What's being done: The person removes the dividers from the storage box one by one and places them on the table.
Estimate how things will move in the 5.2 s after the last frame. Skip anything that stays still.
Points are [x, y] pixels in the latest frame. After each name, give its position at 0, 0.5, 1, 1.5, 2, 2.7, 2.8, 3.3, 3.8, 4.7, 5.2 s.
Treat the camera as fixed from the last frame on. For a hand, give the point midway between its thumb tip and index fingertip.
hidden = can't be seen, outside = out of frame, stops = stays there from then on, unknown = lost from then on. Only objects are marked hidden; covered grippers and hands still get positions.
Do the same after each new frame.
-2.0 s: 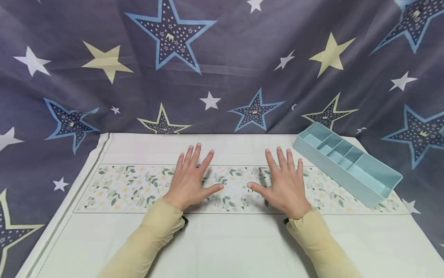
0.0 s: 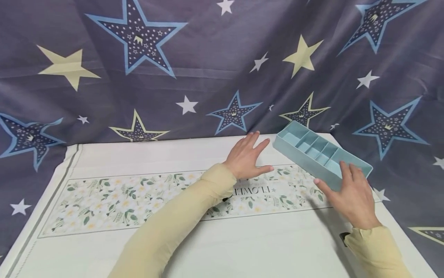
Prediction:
light blue storage box: [321, 154] [321, 154] [326, 156] [324, 155] [323, 157] [320, 159] [320, 159] [318, 160] [318, 160] [315, 161] [313, 161]
light blue plastic divider: [330, 156] [330, 156] [331, 156] [330, 156] [330, 157] [328, 157] [327, 158] [326, 158] [325, 158] [322, 159] [321, 159]
left hand: [265, 153] [278, 147] [283, 138] [280, 135] [277, 136] [272, 139] [272, 139] [270, 140] [270, 141] [267, 144] [265, 145]
right hand: [324, 170] [342, 171] [347, 173] [347, 175] [351, 177] stops

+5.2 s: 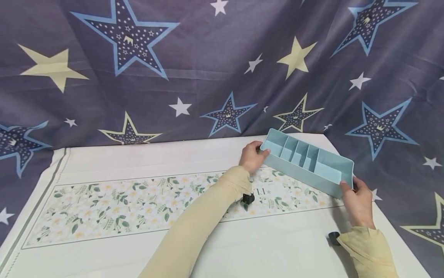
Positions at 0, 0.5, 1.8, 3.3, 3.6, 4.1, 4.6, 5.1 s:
light blue storage box: [307, 162] [305, 163] [301, 162] [297, 162] [296, 162] [293, 162] [290, 161] [288, 161]
light blue plastic divider: [315, 160] [313, 160] [308, 159] [304, 159] [304, 159] [301, 159] [298, 159] [295, 158]
left hand: [260, 146] [257, 147] [253, 148] [249, 150] [248, 150] [246, 151] [243, 151] [239, 151]
right hand: [344, 178] [342, 178] [338, 176] [334, 175] [333, 175] [331, 174] [328, 173] [326, 173]

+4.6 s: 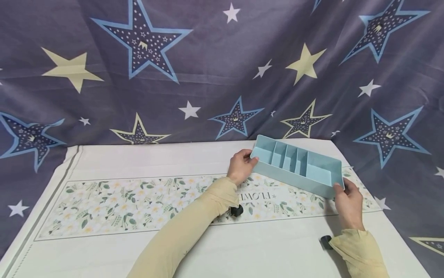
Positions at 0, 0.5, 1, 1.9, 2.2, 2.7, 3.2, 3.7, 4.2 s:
light blue storage box: [297, 166] [294, 166] [292, 167] [287, 166] [285, 167] [283, 167] [281, 167] [278, 167] [277, 167]
light blue plastic divider: [305, 164] [302, 163] [299, 163] [295, 164] [292, 164] [290, 164] [288, 163] stops
left hand: [249, 154] [246, 154] [243, 155] [238, 156] [235, 157] [233, 158] [231, 159] stops
right hand: [335, 179] [333, 179] [330, 178] [325, 178] [323, 177] [322, 177] [320, 177] [318, 177] [316, 177]

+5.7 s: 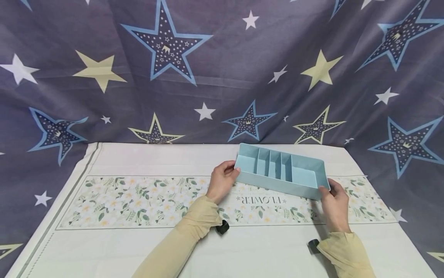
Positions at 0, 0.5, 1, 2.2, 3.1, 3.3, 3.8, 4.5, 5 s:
light blue storage box: [281, 171] [278, 171] [275, 171] [265, 169] [257, 170] [255, 170] [251, 169] [244, 169] [240, 169]
light blue plastic divider: [289, 168] [286, 168] [284, 168] [274, 166] [266, 166] [264, 166] [260, 166] [254, 165] [249, 165]
left hand: [232, 164] [229, 165] [226, 166] [217, 168] [209, 170] [207, 170] [202, 171] [195, 172] [190, 172]
right hand: [320, 180] [318, 180] [315, 179] [304, 175] [296, 174] [294, 173] [290, 173] [282, 171] [277, 170]

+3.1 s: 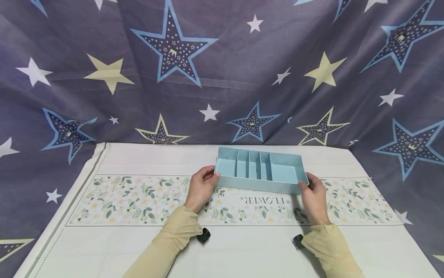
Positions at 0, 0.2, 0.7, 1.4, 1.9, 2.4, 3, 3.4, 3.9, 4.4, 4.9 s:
light blue storage box: [260, 171] [259, 171] [255, 170] [248, 170] [243, 169] [238, 169] [233, 170] stops
light blue plastic divider: [269, 167] [268, 167] [264, 166] [258, 166] [253, 165] [248, 165] [242, 165] stops
left hand: [213, 170] [211, 170] [207, 171] [200, 171] [195, 172] [190, 172] [184, 172] [182, 173] stops
right hand: [299, 175] [298, 174] [293, 173] [286, 172] [280, 171] [275, 170] [269, 170] stops

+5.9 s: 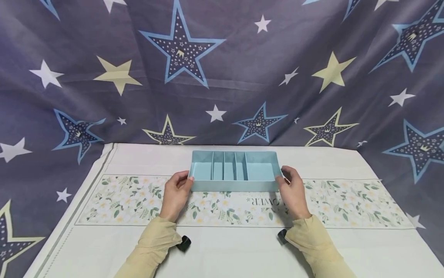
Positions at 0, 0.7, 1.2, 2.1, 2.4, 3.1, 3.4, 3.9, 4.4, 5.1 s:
right hand: [275, 169] [255, 156] [244, 159] [239, 164] [239, 164] [239, 163] [239, 163] [240, 164] [240, 162] [241, 157]

